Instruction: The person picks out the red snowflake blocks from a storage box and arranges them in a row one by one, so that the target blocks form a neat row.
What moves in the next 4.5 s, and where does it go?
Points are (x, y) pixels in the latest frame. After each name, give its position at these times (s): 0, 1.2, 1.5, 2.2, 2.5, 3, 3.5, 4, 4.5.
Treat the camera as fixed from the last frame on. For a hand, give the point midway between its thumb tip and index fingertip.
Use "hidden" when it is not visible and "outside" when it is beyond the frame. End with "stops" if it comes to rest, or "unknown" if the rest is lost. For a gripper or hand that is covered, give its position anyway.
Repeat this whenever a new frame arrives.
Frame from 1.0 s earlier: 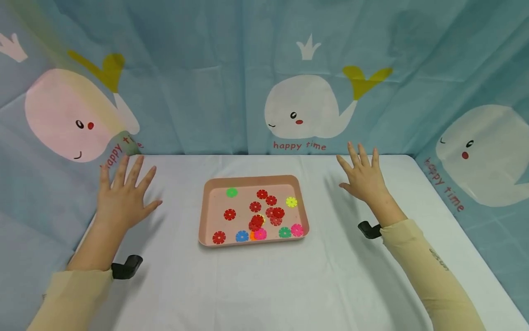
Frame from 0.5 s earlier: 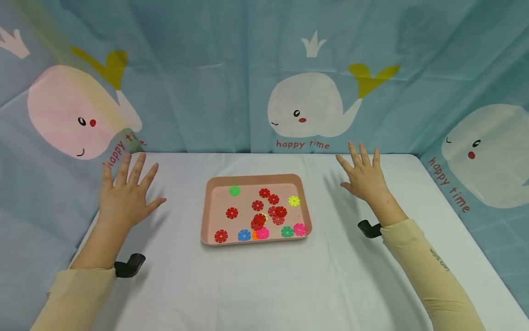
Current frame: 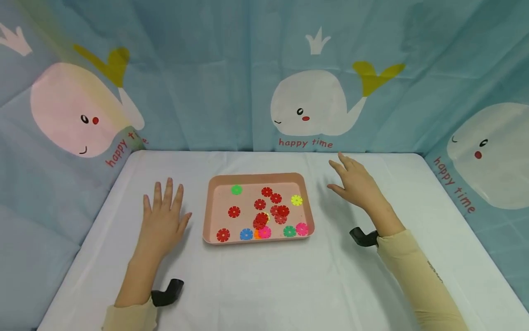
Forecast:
red snowflake block: (262, 218) (262, 217) (261, 216) (282, 193) (302, 184) (317, 188) (314, 194) stops
left hand: (177, 201) (207, 216) stops
right hand: (326, 175) (254, 216) (254, 218) (276, 195) (298, 185) (315, 188) (313, 192) (313, 194) (313, 189)

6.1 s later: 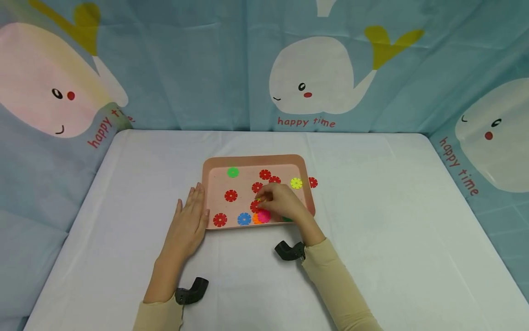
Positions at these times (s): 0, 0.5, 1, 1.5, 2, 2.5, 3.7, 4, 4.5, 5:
red snowflake block: (256, 207) (256, 207) (258, 206) (259, 204) (260, 200) (274, 185) (312, 173) (318, 175) (326, 181) (324, 181)
right hand: (250, 204) (251, 205) (251, 207) (252, 206) (254, 201) (268, 187) (309, 173) (316, 175) (324, 179) (324, 178)

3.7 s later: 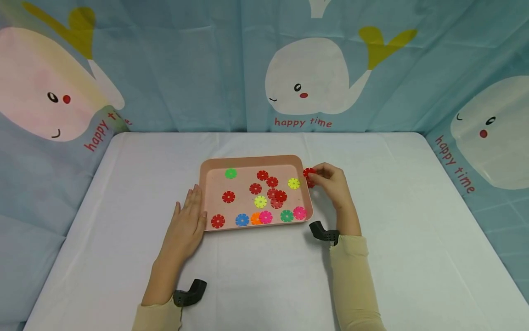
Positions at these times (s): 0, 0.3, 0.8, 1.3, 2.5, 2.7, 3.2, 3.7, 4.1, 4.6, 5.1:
red snowflake block: (309, 173) (315, 175) (323, 181) stops
right hand: (306, 173) (313, 175) (321, 179) (321, 178) (320, 172) (311, 171) (257, 186) (217, 209) (210, 221) stops

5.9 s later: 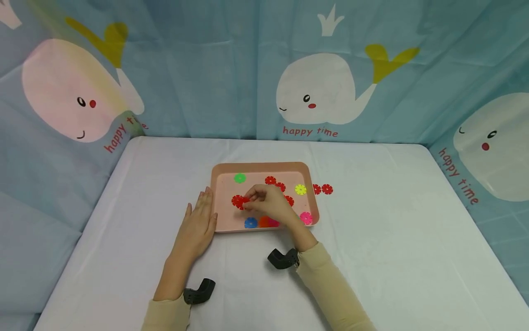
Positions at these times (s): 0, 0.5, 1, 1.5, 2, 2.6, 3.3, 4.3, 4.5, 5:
red snowflake block: (242, 202) (269, 189) (292, 180) (306, 177) (312, 177) (322, 178) (341, 185) stops
right hand: (239, 204) (267, 189) (292, 180) (305, 178) (311, 178) (322, 179) (340, 185) (344, 185) (345, 186) (342, 182)

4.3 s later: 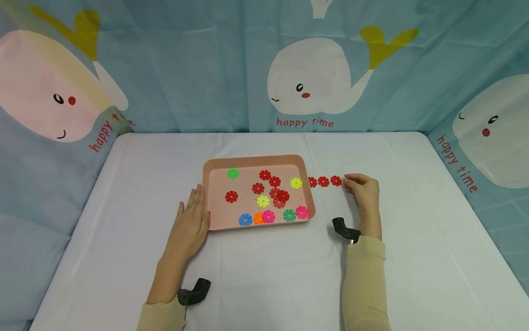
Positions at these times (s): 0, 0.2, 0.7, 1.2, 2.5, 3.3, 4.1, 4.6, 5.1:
red snowflake block: (283, 196) (283, 196) (283, 196) (283, 196) (282, 195) (279, 199) (280, 192) (281, 191) (285, 185)
right hand: (341, 178) (342, 178) (338, 175) (311, 172) (274, 196) (272, 201) (276, 192) (278, 191) (283, 185)

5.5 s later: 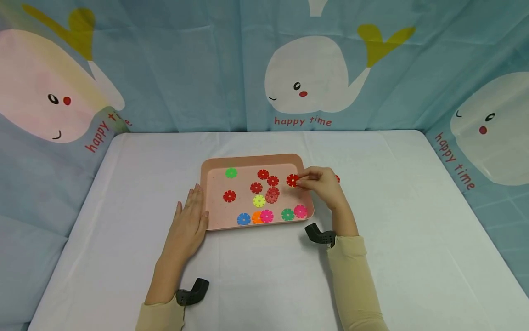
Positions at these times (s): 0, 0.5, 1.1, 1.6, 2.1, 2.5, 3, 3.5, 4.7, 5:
red snowflake block: (293, 180) (308, 177) (326, 174) (343, 174) (349, 177) (348, 178) (345, 179) stops
right hand: (293, 180) (308, 177) (327, 173) (344, 175) (350, 177) (349, 178) (346, 178) (347, 178) (316, 169) (294, 172)

